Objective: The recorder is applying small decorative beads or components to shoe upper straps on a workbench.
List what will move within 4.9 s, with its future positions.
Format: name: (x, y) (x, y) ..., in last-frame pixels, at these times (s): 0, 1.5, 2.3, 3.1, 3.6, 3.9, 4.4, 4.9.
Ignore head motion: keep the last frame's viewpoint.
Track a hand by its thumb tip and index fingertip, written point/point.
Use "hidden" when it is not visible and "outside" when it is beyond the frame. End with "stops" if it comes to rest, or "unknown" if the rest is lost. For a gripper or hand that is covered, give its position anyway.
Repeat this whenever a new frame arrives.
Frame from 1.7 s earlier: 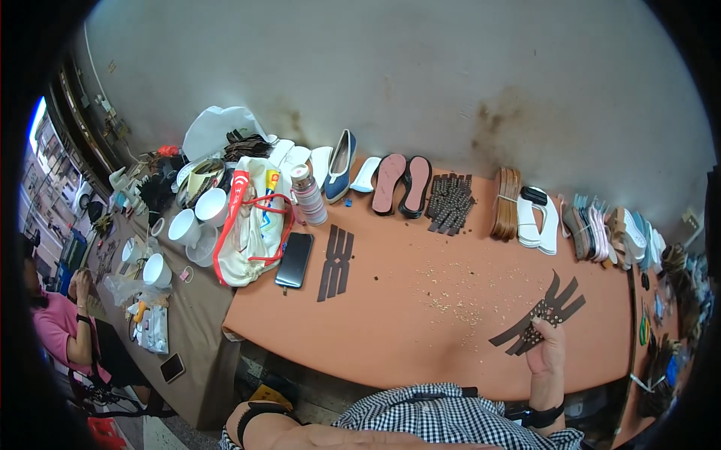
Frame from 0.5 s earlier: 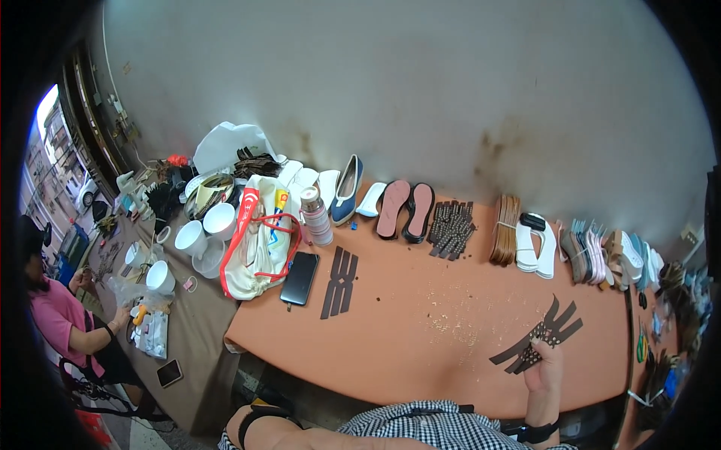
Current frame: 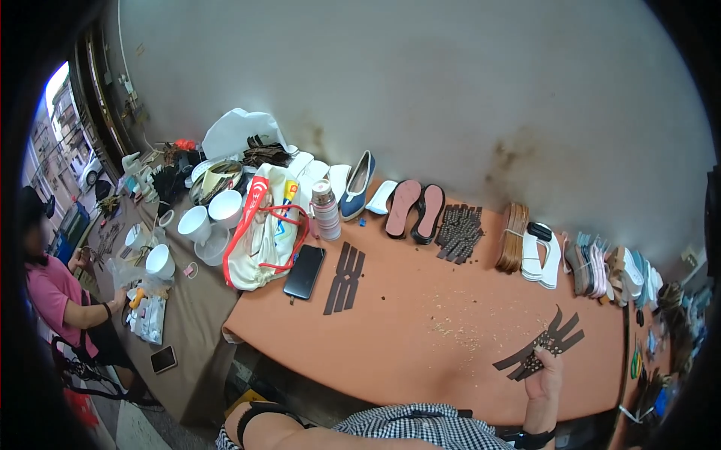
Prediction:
dark brown studded shoe upper strap: (545, 345) (585, 385) (567, 377) (560, 374) stops
scattered small gold beads: (460, 330) (460, 330) (460, 330) (465, 323) (474, 327) (465, 328) (469, 331) (455, 326)
right hand: (538, 351)/(544, 330) (582, 381)/(591, 374) (564, 376)/(569, 372) (557, 374)/(561, 371) (558, 372)/(563, 369) (560, 374)/(561, 373) (567, 373)/(563, 372) (561, 371)/(558, 370)

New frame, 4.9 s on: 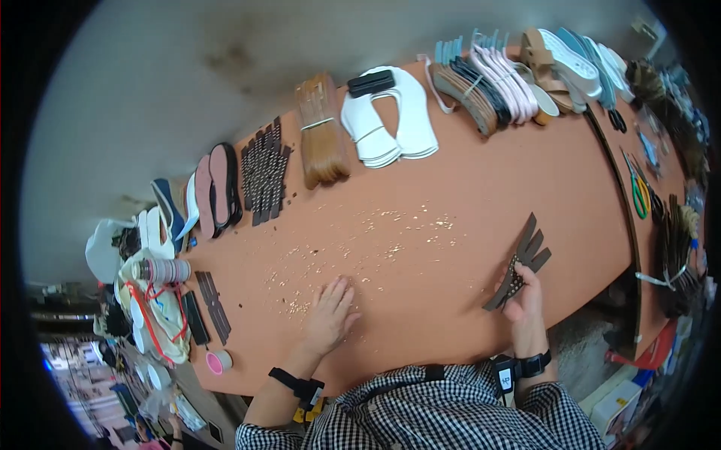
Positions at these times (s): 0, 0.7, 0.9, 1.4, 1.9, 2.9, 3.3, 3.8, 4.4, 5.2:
dark brown studded shoe upper strap: (517, 267) (464, 281) (453, 282) (454, 283) (452, 282) (455, 280) (455, 279) (455, 281) stops
scattered small gold beads: (355, 256) (361, 268) (361, 269) (355, 265) (352, 266) (356, 265) (356, 261) (368, 269) (372, 267) (369, 262)
left hand: (357, 317)/(351, 289) (343, 321)/(338, 306) (345, 318)/(341, 306) (381, 279)/(363, 244) (370, 344)/(369, 308) (383, 322)/(362, 280) (398, 329)/(389, 289) (318, 274)/(315, 264) (344, 247)/(332, 221) (379, 224)/(359, 196)
right hand: (517, 264)/(513, 263) (457, 284)/(463, 273) (446, 286)/(452, 275) (444, 287)/(453, 274) (447, 286)/(453, 276) (449, 283)/(454, 273) (449, 283)/(455, 272) (450, 285)/(456, 275) (449, 289)/(456, 278) (447, 290)/(456, 284)

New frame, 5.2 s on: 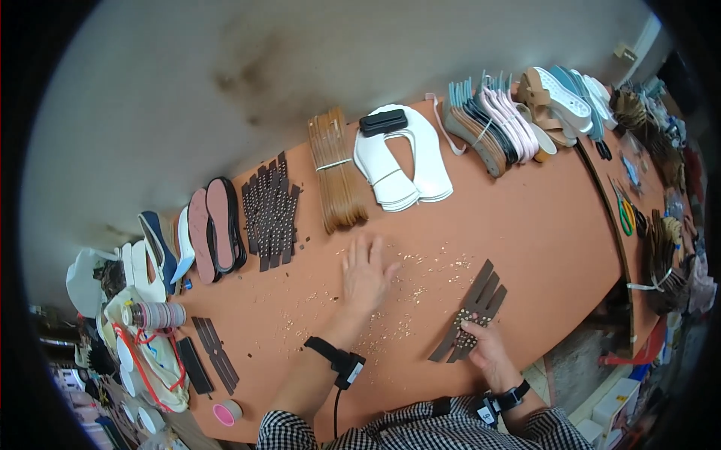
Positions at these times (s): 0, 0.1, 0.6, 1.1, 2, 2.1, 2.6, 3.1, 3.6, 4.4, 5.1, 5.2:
dark brown studded shoe upper strap: (469, 319) (467, 319) (466, 320) (461, 321) (484, 322) (486, 322) (494, 330) (484, 328) (487, 327) (494, 329) (486, 323) (489, 324)
scattered small gold beads: (377, 301) (378, 301) (379, 301) (369, 300) (371, 306) stops
left hand: (394, 265)/(374, 238) (389, 252)/(368, 227) (391, 237)/(362, 223) (419, 292)/(406, 262) (363, 379)/(353, 356) (362, 378)/(353, 357) (391, 376)/(385, 349) (392, 382)/(383, 354) (364, 391)/(356, 370) (375, 381)/(369, 356) (333, 386)/(327, 376) (328, 384)/(321, 374)
right hand: (463, 323)/(470, 316) (462, 323)/(469, 317) (461, 322)/(466, 319) (456, 323)/(458, 318) (481, 322)/(485, 311) (483, 323)/(488, 312) (491, 328)/(499, 320) (481, 326)/(487, 316) (485, 325)/(489, 316) (490, 328)/(496, 320) (482, 325)/(488, 314) (485, 324)/(493, 314)

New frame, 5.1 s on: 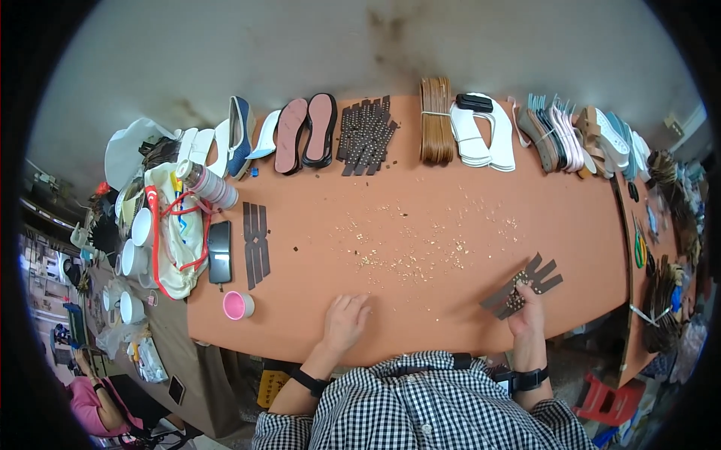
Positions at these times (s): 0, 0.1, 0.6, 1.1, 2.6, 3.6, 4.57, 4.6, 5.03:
dark brown studded shoe upper strap: (522, 285) (523, 287) (530, 294) (537, 295) (520, 272) (496, 272) (474, 286) (474, 289) (481, 292)
left hand: (366, 309)/(366, 296) (361, 306)/(360, 293) (383, 286)/(380, 274) (403, 270)/(402, 264) (451, 232)/(448, 229) (452, 302)/(450, 297) (440, 308)/(429, 293) (441, 308)/(430, 293) (452, 311)/(444, 299)
right hand: (518, 285)/(525, 278) (521, 285)/(528, 279) (526, 291)/(533, 285) (531, 294)/(538, 286) (512, 270)/(519, 265) (477, 286)/(485, 262) (458, 302)/(455, 289) (458, 303)/(456, 290) (466, 308)/(472, 290)

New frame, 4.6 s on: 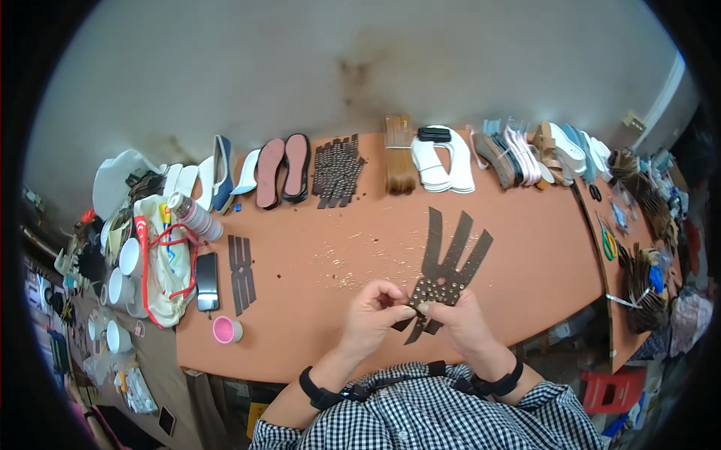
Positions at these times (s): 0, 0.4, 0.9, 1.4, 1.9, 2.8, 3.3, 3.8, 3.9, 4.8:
dark brown studded shoe upper strap: (437, 289) (446, 295) (437, 297) (426, 300) (433, 282) (418, 278) (408, 269) (399, 270) (399, 272) (395, 275)
left hand: (411, 309)/(400, 297) (423, 315)/(414, 305) (416, 316)/(404, 308) (370, 303)/(369, 296) (326, 272)/(324, 270) (326, 269)/(323, 269) (327, 265)/(325, 263) (369, 294)/(363, 289) (370, 294)/(364, 290) (368, 295)/(353, 271)
right hand: (424, 302)/(421, 291) (434, 309)/(438, 293) (426, 313)/(425, 301) (409, 314)/(415, 296) (424, 287)/(430, 272) (411, 283)/(420, 269) (398, 274)/(405, 263) (385, 276)/(390, 266) (384, 277)/(388, 268) (377, 283)/(379, 273)

